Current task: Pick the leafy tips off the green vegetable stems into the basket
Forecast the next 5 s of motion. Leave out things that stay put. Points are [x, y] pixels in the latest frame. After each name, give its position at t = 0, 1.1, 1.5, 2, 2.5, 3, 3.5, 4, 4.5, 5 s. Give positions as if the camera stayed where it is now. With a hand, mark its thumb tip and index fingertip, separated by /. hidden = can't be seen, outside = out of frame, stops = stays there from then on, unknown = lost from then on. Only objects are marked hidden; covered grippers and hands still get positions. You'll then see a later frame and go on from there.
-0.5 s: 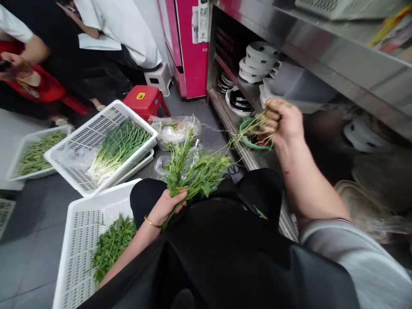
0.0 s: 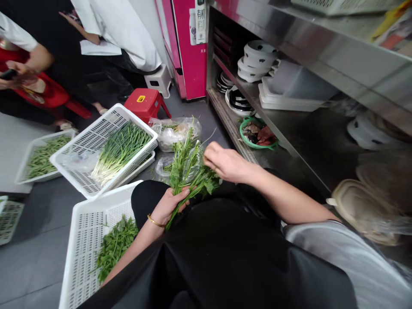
bunch of leafy green stems: [189, 176] [184, 178] [185, 179] [189, 179] [189, 179] [191, 181] [192, 181] [193, 178] [193, 177] [201, 183]
small handful of thin green tendrils: hidden hidden hidden hidden hidden hidden hidden hidden [265, 113] [253, 127]
left hand: [191, 190]/[195, 188] [189, 197]/[196, 194] [185, 195]/[197, 198] [190, 198]/[195, 198] [192, 199]/[197, 198] [191, 199]/[200, 199] [189, 199]/[199, 201] [190, 197]/[199, 198] [189, 196]/[198, 197] [192, 201]/[189, 213]
right hand: [207, 160]/[208, 161] [193, 177]/[192, 177] [195, 177]/[195, 176] [190, 182]/[194, 177] [195, 180]/[199, 178] [199, 168]/[199, 166] [206, 164]/[207, 162] [209, 160]/[222, 166] [274, 95]/[269, 116] [212, 165]/[211, 166]

